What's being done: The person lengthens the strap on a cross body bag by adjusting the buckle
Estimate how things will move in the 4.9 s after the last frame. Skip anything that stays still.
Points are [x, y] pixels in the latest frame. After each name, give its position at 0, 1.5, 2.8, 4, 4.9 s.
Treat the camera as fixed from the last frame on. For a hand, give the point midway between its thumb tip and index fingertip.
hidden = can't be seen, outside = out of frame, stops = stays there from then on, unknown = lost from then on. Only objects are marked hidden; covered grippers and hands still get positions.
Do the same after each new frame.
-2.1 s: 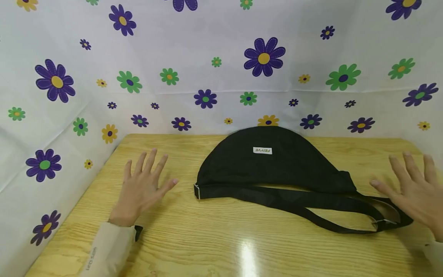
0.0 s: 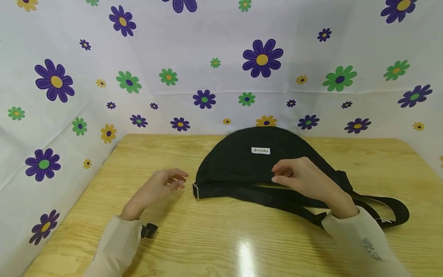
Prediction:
left hand: [188, 178] [198, 182] [203, 178] [207, 179] [209, 181]
right hand: [273, 175] [239, 187] [214, 182] [216, 183] [212, 183]

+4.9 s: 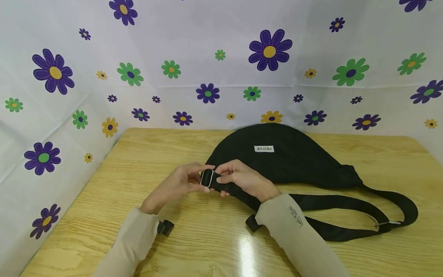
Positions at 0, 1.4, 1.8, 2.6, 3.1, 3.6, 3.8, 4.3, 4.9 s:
right hand: [216, 180] [222, 179] [219, 179] [221, 180] [229, 184] [228, 182] [225, 181] [226, 179] [232, 180]

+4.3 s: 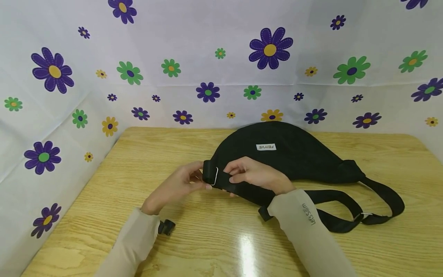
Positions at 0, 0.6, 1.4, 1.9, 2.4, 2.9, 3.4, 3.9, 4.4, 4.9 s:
left hand: [215, 178] [214, 176] [217, 178] [216, 177] [214, 173] [214, 173] [214, 173] [213, 172] stops
right hand: [227, 178] [232, 179] [225, 176] [224, 174] [215, 172] [213, 174] [214, 174] [221, 170] [235, 170] [247, 172]

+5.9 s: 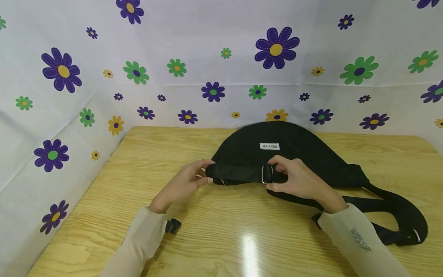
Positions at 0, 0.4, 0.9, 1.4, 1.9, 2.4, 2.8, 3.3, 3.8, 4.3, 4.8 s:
left hand: [216, 170] [214, 169] [213, 170] [220, 168] [249, 170] [262, 172] [262, 172] [260, 171] [263, 172] stops
right hand: [267, 176] [275, 176] [276, 179] [271, 178] [268, 176] [265, 174] [263, 174] [271, 177] [276, 177] stops

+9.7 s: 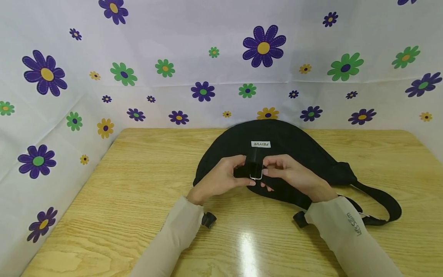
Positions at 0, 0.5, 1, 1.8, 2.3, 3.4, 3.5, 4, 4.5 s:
left hand: [257, 174] [252, 169] [252, 170] [251, 169] [253, 169] [247, 169] [245, 168] [240, 167] [234, 166]
right hand: [263, 172] [257, 166] [254, 168] [255, 167] [256, 166] [261, 165] [263, 166] [269, 170] [270, 171]

